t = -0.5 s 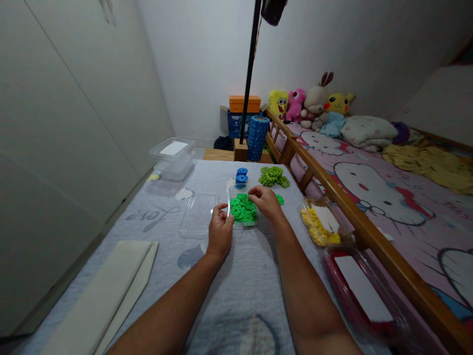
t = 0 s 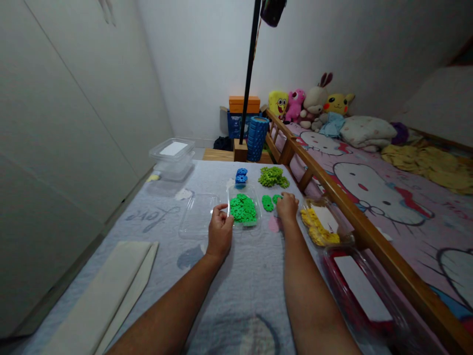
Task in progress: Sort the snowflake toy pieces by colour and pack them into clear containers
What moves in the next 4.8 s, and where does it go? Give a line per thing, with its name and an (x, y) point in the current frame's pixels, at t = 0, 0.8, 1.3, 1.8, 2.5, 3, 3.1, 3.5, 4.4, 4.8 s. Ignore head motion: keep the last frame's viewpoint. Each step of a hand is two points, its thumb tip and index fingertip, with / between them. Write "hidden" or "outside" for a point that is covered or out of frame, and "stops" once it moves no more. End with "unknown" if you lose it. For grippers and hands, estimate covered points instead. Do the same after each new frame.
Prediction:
green snowflake piece: hidden hidden hidden (278, 200) (256, 195) hidden hidden hidden hidden hidden
right hand: (281, 198)/(281, 194) (276, 190)/(277, 190) (258, 194)/(255, 192) (282, 202)/(281, 199) (259, 192)/(260, 191) (280, 199)/(275, 194) (282, 201)/(278, 195) (281, 200)/(279, 196) (271, 190)/(268, 187) (267, 207)/(271, 202)

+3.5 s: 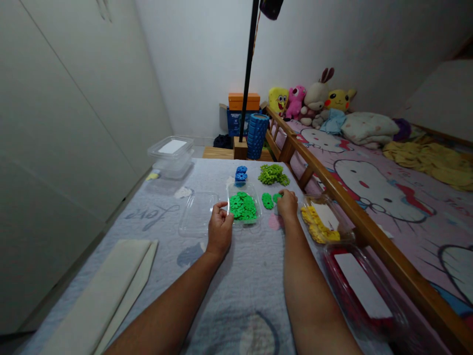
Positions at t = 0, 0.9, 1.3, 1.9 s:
right hand: (281, 198)/(279, 193) (271, 188)/(267, 185) (267, 205)/(271, 200) (270, 197)/(275, 198)

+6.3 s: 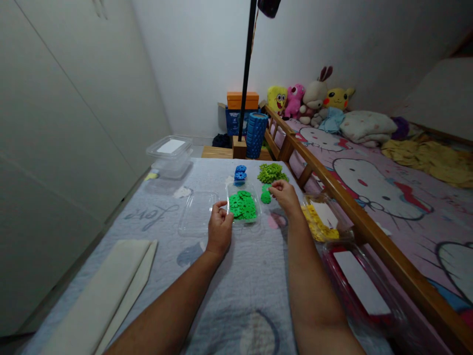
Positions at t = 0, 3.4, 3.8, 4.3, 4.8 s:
clear plastic lid: (197, 214) (197, 214) (197, 214) (200, 213) (197, 201)
left hand: (232, 213)/(227, 205) (232, 211)/(225, 201) (195, 200)/(195, 190) (185, 214)/(188, 209) (184, 200)/(186, 199)
right hand: (268, 189)/(271, 188) (259, 185)/(259, 184) (257, 190)/(256, 189) (260, 200)/(259, 200) (256, 197)/(255, 198)

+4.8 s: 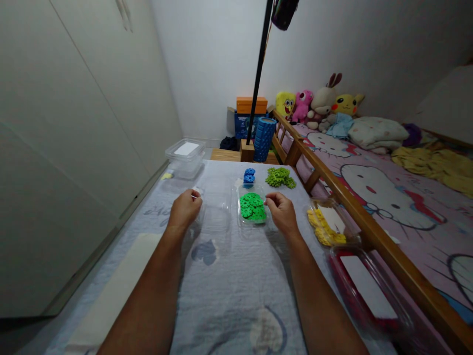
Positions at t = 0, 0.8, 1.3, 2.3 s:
clear plastic lid: (212, 200) (253, 198) stops
left hand: (198, 200)/(200, 198) (241, 198)/(237, 200) (242, 201)/(238, 199) (245, 200)/(240, 199)

